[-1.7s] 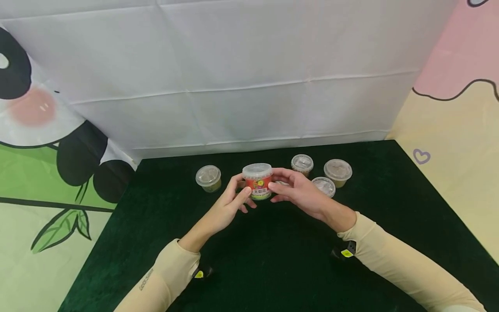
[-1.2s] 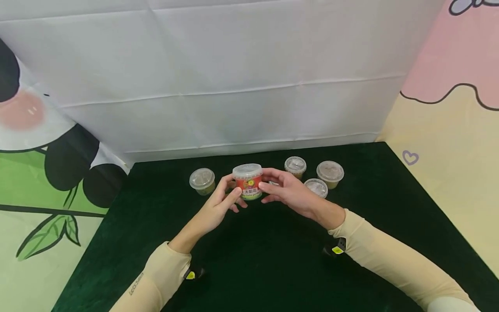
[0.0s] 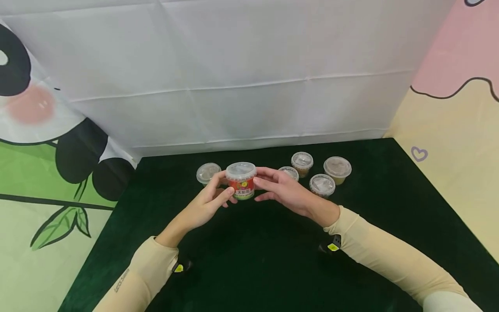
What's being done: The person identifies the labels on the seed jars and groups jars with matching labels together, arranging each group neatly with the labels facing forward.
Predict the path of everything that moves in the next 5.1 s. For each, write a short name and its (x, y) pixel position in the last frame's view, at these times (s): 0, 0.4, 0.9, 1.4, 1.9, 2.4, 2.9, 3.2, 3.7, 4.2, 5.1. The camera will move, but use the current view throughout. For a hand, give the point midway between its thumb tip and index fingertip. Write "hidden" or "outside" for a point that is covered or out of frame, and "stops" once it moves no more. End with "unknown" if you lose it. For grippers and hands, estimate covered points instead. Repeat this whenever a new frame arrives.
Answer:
clear seed jar with red label: (242, 180) (237, 182) (228, 195) (211, 205) (203, 207) stops
left hand: (226, 180) (221, 182) (213, 195) (196, 205) (190, 208) (188, 201) (189, 202) (190, 205) (190, 206) (190, 206) (191, 199)
right hand: (245, 175) (241, 175) (231, 187) (213, 197) (205, 201) (205, 203) stops

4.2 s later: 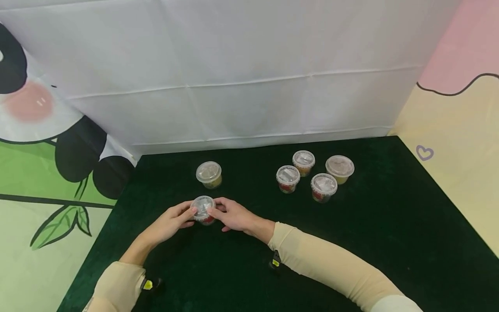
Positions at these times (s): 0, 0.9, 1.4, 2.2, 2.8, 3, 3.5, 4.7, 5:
left hand: (190, 206) (191, 199) (201, 190) (260, 179) (270, 170) (272, 170) (273, 173) stops
right hand: (203, 205) (205, 205) (216, 198) (281, 170) (287, 171) (287, 174) (289, 177) (285, 178) (285, 179)

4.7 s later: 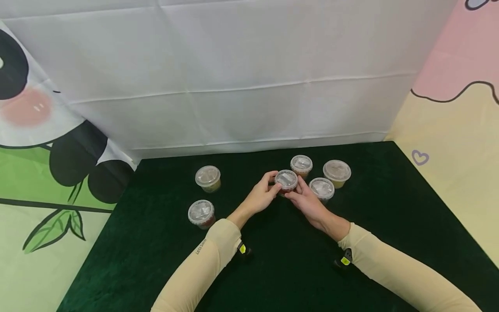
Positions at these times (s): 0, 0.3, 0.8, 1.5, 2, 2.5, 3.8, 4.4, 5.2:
clear seed jar with red label: (286, 182) (286, 182) (285, 181) (278, 173) (273, 176) stops
left hand: (273, 177) (273, 177) (272, 176) (263, 166) (258, 167) (258, 169) (256, 171) (258, 172) (254, 171)
right hand: (283, 182) (283, 182) (282, 181) (281, 173) (276, 174) (274, 176) (276, 171) stops

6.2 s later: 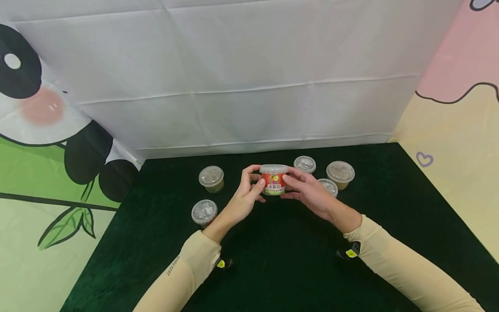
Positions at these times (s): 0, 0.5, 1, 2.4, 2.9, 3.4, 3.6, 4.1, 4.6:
clear seed jar with red label: (273, 179) (272, 181) (270, 182) (252, 196) (241, 200) (235, 206) (233, 210) stops
left hand: (255, 172) (254, 173) (252, 175) (237, 188) (227, 193) (223, 201) (222, 205) (220, 209) (220, 210)
right hand: (276, 171) (274, 172) (274, 171) (254, 187) (240, 192) (234, 201) (231, 204) (230, 208) (228, 209)

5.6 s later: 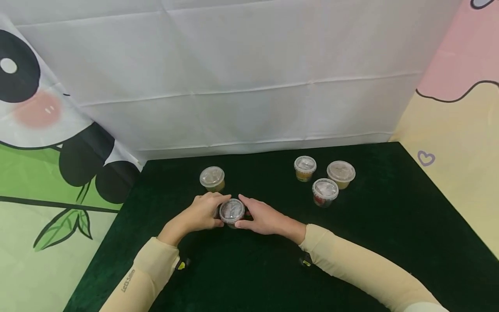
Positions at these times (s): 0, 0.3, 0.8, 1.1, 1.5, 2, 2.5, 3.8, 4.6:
clear seed jar with red label: (324, 192) (324, 192) (324, 192) (324, 192) (324, 192) (325, 193) (325, 193) (321, 192) (301, 184)
left hand: (221, 208) (227, 207) (288, 208) (306, 200) (310, 197) (310, 197) (311, 197) (308, 195) (290, 189)
right hand: (232, 207) (253, 196) (316, 178) (336, 186) (331, 191) (327, 192) (326, 191) (321, 190) (302, 182)

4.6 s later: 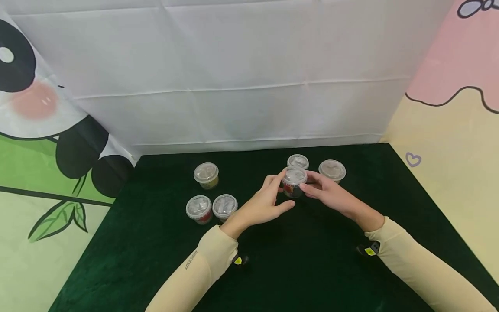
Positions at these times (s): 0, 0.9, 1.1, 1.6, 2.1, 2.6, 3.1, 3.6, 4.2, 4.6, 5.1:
clear seed jar with red label: (294, 181) (275, 180) (270, 180) (262, 179) (265, 180) stops
left hand: (283, 185) (261, 179) (257, 177) (249, 174) (252, 175) stops
right hand: (294, 179) (274, 176) (272, 175) (264, 174) (266, 175) (267, 170) (267, 170) (265, 171) (269, 169) (268, 170) (266, 172)

